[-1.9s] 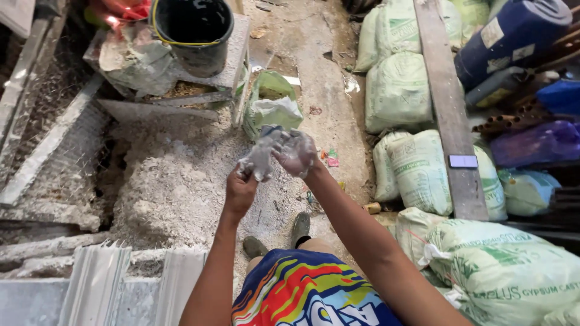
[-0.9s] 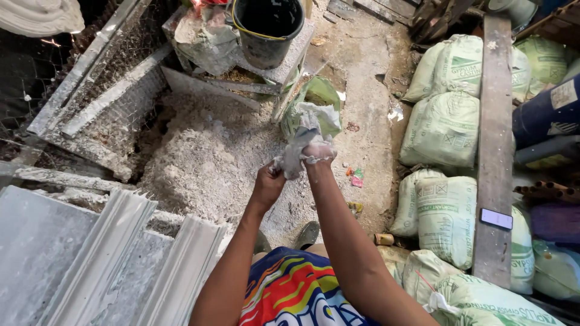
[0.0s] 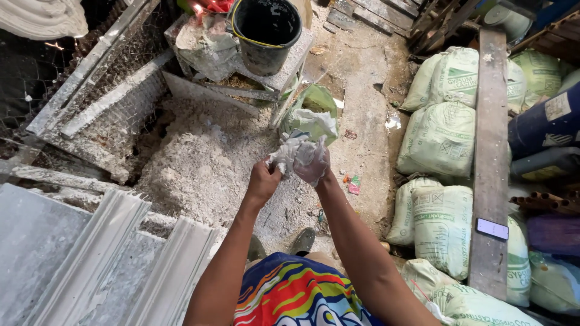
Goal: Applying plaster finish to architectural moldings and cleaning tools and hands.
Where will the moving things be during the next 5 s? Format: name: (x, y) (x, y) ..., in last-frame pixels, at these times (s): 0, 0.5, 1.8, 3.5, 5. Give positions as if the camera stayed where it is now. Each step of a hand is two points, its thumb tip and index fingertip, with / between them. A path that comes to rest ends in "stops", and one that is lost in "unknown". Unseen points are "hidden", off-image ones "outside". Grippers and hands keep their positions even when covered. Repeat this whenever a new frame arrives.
small blue plastic scraper: (293, 146) (303, 156) (270, 151) (166, 167) (359, 85)
left hand: (284, 164)/(287, 164) (291, 171)/(294, 165) (260, 169)/(250, 160) (176, 193)/(153, 196) (357, 96)/(350, 93)
right hand: (308, 142)/(295, 140) (314, 140)/(291, 151) (288, 171)/(290, 158) (239, 167)/(236, 160) (462, 125)/(456, 123)

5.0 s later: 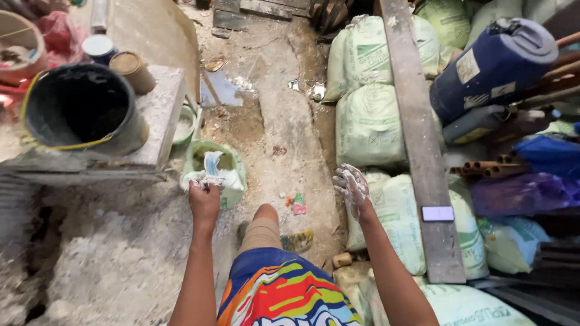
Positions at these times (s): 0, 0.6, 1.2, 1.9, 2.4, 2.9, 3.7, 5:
small blue plastic scraper: (212, 165) (265, 10) outside outside outside outside outside outside
left hand: (212, 181)/(206, 178) (262, 31)/(256, 30) outside outside outside outside outside outside/(192, 2)
right hand: (346, 173)/(343, 164) (389, 47)/(382, 50) outside outside outside outside outside outside

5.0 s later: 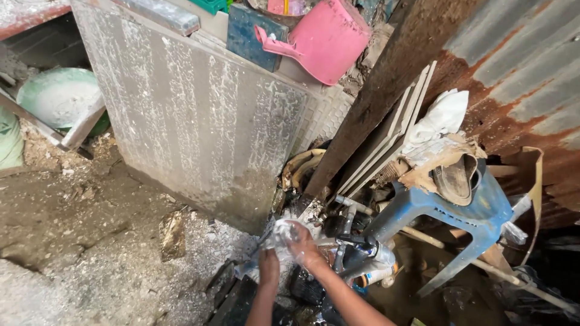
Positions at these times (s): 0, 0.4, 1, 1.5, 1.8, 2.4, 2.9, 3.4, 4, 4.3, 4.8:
left hand: (269, 248)/(269, 244) (282, 232)/(303, 227) (293, 223)/(304, 232) (288, 225)/(301, 231) (290, 225)/(297, 229) (275, 228)/(296, 222) (293, 226)/(302, 228) (265, 235)/(281, 232) (304, 227)/(320, 223) (298, 219)/(304, 221) (293, 216)/(297, 217)
right hand: (280, 238)/(283, 223) (297, 222)/(296, 215) (318, 231)/(299, 235) (317, 220)/(286, 221) (308, 228)/(285, 229) (292, 222)/(303, 212) (292, 232)/(302, 225) (284, 224)/(283, 220) (293, 199)/(286, 199) (295, 220)/(287, 207) (293, 228)/(294, 221)

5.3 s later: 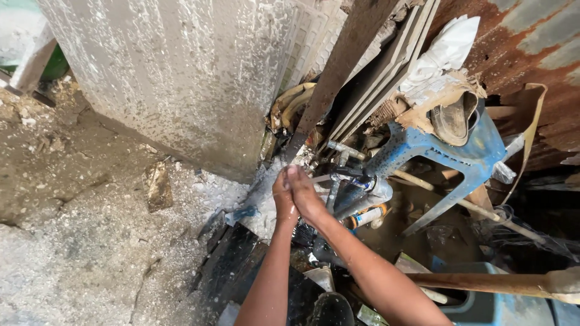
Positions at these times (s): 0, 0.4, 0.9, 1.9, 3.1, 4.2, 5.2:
small blue plastic scraper: (241, 214) (241, 214) (241, 214) (241, 214) (241, 214) hidden (289, 200)
left hand: (294, 171)/(298, 169) (305, 181)/(295, 158) (309, 194)/(293, 168) (317, 195)/(303, 166) (287, 205)/(268, 186) (263, 219)/(256, 214) (283, 196)/(283, 195)
right hand: (294, 166)/(284, 181) (287, 177)/(295, 166) (279, 177)/(283, 166) (284, 180)/(289, 161) (281, 169)/(282, 173) (291, 219)/(286, 214) (293, 209)/(294, 194)

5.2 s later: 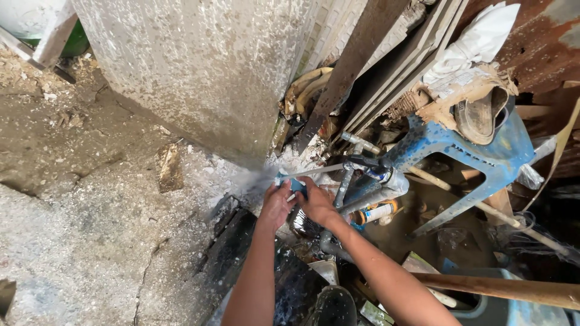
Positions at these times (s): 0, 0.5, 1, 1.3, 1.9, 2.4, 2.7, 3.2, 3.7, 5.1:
small blue plastic scraper: (294, 185) (292, 180) (287, 176) (290, 177) (294, 179) (291, 178) (291, 186) (302, 173) (296, 177) (290, 181)
left hand: (289, 181)/(289, 181) (283, 170)/(290, 173) (285, 167)/(297, 165) (294, 163)/(296, 166) (291, 160)/(299, 163) (303, 165)/(303, 162) (287, 160)/(301, 169) (273, 164)/(278, 160) (282, 159)/(295, 156) (277, 156)/(293, 163)
right hand: (298, 195)/(300, 180) (294, 193)/(297, 183) (296, 192)/(298, 180) (299, 190)/(297, 185) (296, 186)/(292, 189) (296, 193)/(292, 194) (293, 196)/(295, 194) (302, 174)/(299, 176) (301, 182)/(302, 181) (288, 186)/(283, 185)

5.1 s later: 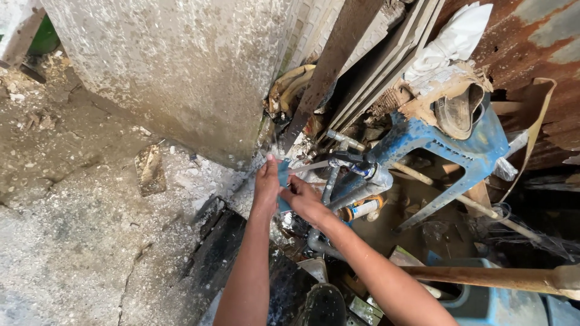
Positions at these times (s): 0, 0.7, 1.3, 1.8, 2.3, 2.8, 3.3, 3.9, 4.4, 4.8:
small blue plastic scraper: (284, 182) (297, 153) (289, 178) (305, 144) (281, 151) (315, 143) (303, 182) (304, 183) hidden hidden
left hand: (270, 157)/(285, 163) (281, 164)/(295, 151) (275, 151)/(299, 157) (339, 205)/(316, 170) (354, 203)/(307, 171) (331, 189)/(316, 151) (297, 152)/(291, 137) (290, 136)/(285, 122) (341, 147)/(340, 143) (355, 163)/(340, 173)
right hand: (281, 187)/(276, 186) (299, 150)/(295, 166) (292, 173)/(289, 174) (300, 149)/(283, 149) (279, 160)/(272, 174) (303, 147)/(291, 146) (299, 164)/(285, 163) (301, 147)/(284, 149) (302, 152)/(301, 159) (314, 147)/(309, 155)

